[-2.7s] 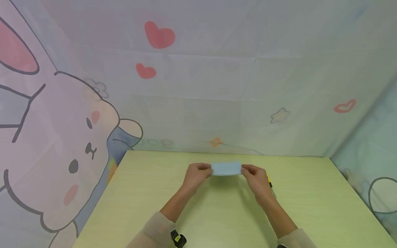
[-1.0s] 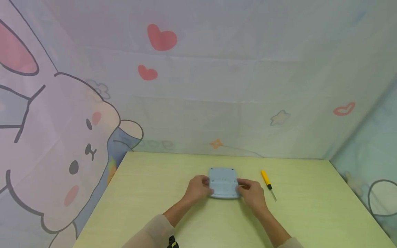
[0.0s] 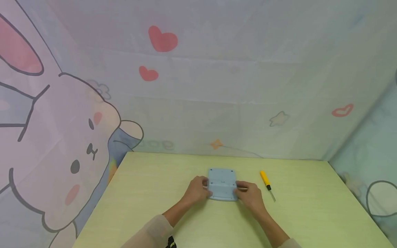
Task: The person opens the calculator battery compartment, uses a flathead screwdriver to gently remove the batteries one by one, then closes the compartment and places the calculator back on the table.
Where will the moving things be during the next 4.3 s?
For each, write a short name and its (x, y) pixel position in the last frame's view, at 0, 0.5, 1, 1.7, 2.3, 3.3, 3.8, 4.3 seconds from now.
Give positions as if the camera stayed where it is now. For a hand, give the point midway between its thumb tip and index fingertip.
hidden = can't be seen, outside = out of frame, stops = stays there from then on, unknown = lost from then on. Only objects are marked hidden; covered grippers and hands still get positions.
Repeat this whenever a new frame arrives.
left hand: (208, 182) (207, 183) (207, 183) (208, 181) (215, 178) (219, 181) unknown
right hand: (232, 183) (232, 183) (231, 183) (230, 182) (226, 178) (220, 180) stops

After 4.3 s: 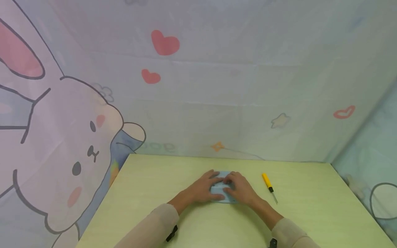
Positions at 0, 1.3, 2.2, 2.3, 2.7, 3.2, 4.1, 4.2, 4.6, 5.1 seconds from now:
light blue battery cover: (221, 188) (223, 186) (221, 186) (221, 186) (224, 185) (228, 184) (236, 184) (237, 184) (240, 184) (244, 184)
right hand: (221, 182) (220, 181) (220, 182) (220, 182) (222, 181) (226, 181) (233, 180) (234, 180) (236, 180) (241, 181)

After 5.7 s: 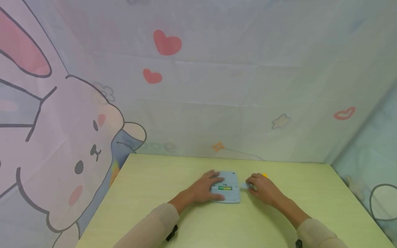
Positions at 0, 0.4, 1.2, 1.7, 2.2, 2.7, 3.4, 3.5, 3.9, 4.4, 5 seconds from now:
yellow-handled screwdriver: (265, 176) (265, 176) (265, 176) (265, 176) (265, 176) (265, 176) (265, 184) stops
right hand: (243, 183) (244, 185) (245, 187) (245, 187) (249, 182) (254, 179) (259, 179) (259, 179) (260, 180) stops

